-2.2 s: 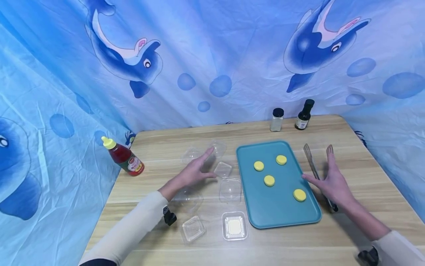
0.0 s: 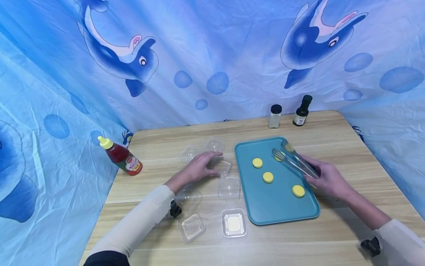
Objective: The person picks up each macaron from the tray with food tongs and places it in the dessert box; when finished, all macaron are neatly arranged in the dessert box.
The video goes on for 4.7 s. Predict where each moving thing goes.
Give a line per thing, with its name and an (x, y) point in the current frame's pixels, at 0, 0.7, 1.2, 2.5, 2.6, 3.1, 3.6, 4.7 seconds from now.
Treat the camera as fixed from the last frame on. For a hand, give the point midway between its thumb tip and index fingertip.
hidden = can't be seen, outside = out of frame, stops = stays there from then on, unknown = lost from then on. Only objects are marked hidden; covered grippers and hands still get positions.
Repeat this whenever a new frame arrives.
metal food tongs: (301, 165) (299, 165) (299, 165) (254, 164) (249, 165) (241, 166) (240, 165) (258, 158)
yellow macaron: (280, 156) (280, 156) (280, 156) (233, 159) (229, 160) (222, 163) stops
right hand: (302, 166) (302, 169) (302, 170) (253, 167) (249, 168) (240, 168) (238, 168) (259, 161)

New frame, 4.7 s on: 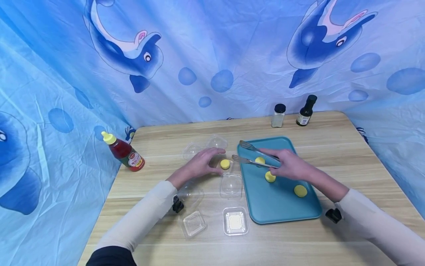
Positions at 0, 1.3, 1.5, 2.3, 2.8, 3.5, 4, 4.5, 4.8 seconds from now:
metal food tongs: (262, 157) (283, 166) (283, 166) (283, 166) (282, 162) (259, 147) (223, 158) (212, 165) (211, 165)
yellow macaron: (260, 161) (260, 161) (260, 161) (260, 161) (258, 157) (233, 141) (201, 159) (190, 166) (190, 167)
left hand: (221, 163) (185, 167) stops
right hand: (262, 161) (284, 170) (285, 170) (284, 170) (284, 165) (258, 150) (224, 162) (210, 167) (209, 167)

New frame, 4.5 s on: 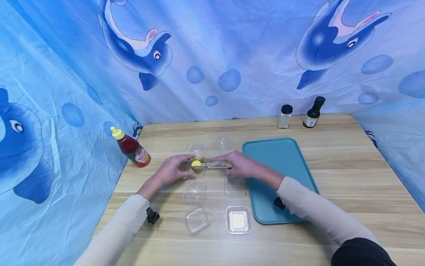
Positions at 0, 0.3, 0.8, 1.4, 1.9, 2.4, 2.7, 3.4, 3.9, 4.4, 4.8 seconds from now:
metal food tongs: (218, 163) (216, 163) (215, 163) (214, 164) (216, 164) (255, 157) (283, 163) (301, 182) stops
left hand: (190, 167) (190, 167) (190, 167) (191, 167) (191, 167) (190, 167) (189, 163) (226, 208) (235, 222) stops
right hand: (216, 166) (214, 166) (214, 165) (212, 166) (215, 166) (252, 160) (283, 167) (301, 185) (302, 186) stops

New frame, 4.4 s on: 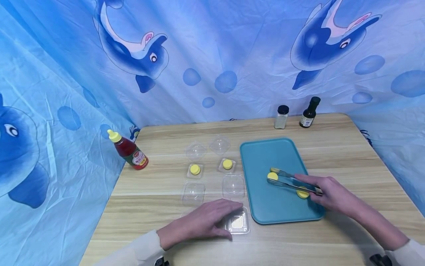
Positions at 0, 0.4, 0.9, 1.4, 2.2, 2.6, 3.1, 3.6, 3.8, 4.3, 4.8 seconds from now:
metal food tongs: (299, 183) (300, 184) (292, 188) (281, 207) (267, 213) (266, 212) (265, 212) (280, 205) (292, 199) (318, 191) (331, 195)
yellow macaron: (272, 177) (272, 177) (262, 184) (249, 212) (237, 218) stops
left hand: (234, 225) (234, 225) (233, 223) (233, 222) (233, 222) (233, 222) (233, 221) (233, 221) (233, 222) (214, 209) (195, 217)
right hand: (300, 187) (300, 187) (292, 192) (281, 211) (266, 215) unknown

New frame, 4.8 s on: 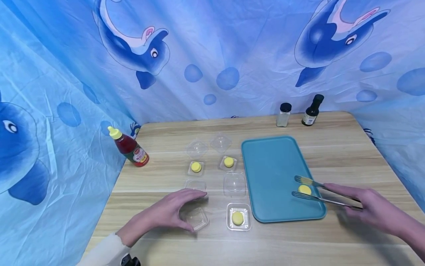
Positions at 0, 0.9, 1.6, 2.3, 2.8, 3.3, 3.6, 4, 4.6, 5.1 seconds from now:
metal food tongs: (333, 194) (340, 198) (336, 197) (312, 192) (278, 193) (238, 202) (226, 202) (220, 203) (219, 203) (232, 196)
yellow macaron: (304, 191) (304, 191) (300, 191) (276, 193) (244, 201) (209, 213) (199, 212) (194, 215) stops
right hand: (333, 199) (340, 201) (336, 201) (309, 196) (274, 198) (234, 203) (222, 203) (215, 204) (214, 204) (232, 196)

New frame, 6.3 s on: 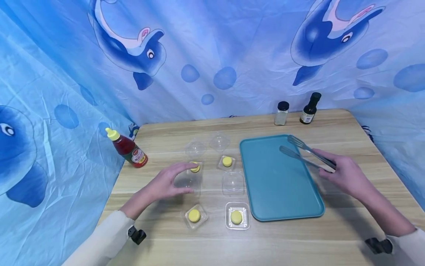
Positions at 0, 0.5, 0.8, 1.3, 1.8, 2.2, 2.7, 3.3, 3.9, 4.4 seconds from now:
metal food tongs: (316, 158) (330, 161) (334, 164) (334, 165) (334, 168) (334, 169) stops
left hand: (191, 180) (194, 162) (195, 157) (198, 146) (205, 139) (209, 137) stops
right hand: (315, 161) (330, 162) (332, 165) (332, 166) (332, 166) (333, 166) (318, 156) (244, 144) (226, 139) (224, 137)

